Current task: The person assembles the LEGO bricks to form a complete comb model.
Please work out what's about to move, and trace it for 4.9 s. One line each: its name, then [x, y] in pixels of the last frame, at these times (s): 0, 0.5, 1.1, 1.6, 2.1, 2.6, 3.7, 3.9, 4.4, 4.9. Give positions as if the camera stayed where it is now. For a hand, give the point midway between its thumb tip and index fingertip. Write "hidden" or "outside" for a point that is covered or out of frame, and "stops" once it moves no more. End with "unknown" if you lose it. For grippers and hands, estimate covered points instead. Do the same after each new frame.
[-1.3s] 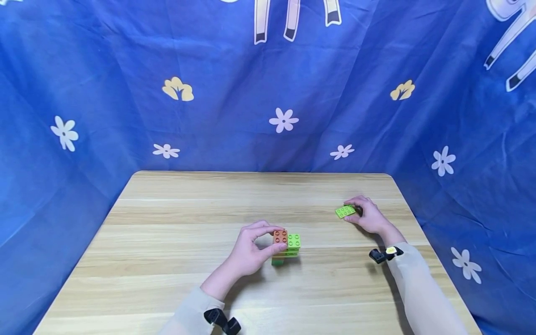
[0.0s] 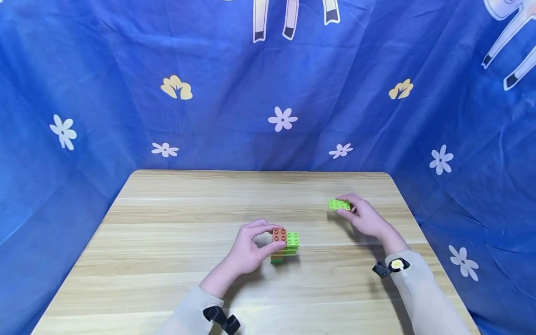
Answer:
lime green flat LEGO plate: [339, 205] [329, 206] [316, 210] [302, 220] [289, 228] [286, 231] stops
right hand: [323, 206] [314, 207] [300, 212] [287, 223] [274, 233] [271, 235] stops

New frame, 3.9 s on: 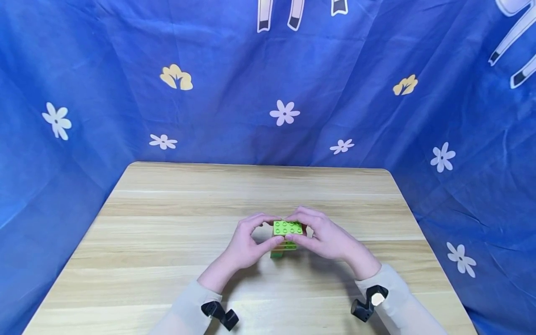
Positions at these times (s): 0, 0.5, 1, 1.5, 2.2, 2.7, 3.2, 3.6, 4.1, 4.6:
lime green flat LEGO plate: [288, 228] [288, 228] [288, 228] [287, 228] [287, 229] [287, 228] [288, 229] [288, 227] [288, 222] [287, 217]
left hand: [268, 230] [270, 230] [270, 230] [269, 230] [268, 231] [268, 231] [268, 231] [267, 229] [266, 225] [266, 219]
right hand: [272, 233] [271, 233] [272, 233] [272, 233] [271, 233] [271, 233] [271, 233] [272, 231] [275, 223] [275, 219]

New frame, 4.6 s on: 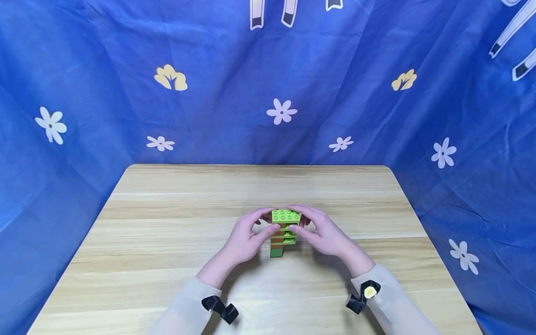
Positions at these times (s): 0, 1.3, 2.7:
lime green flat LEGO plate: [286, 217] [285, 203] [281, 196]
orange and green LEGO comb assembly: [281, 237] [281, 228] [278, 223]
left hand: [264, 219] [262, 212] [258, 205]
right hand: [274, 219] [275, 212] [272, 204]

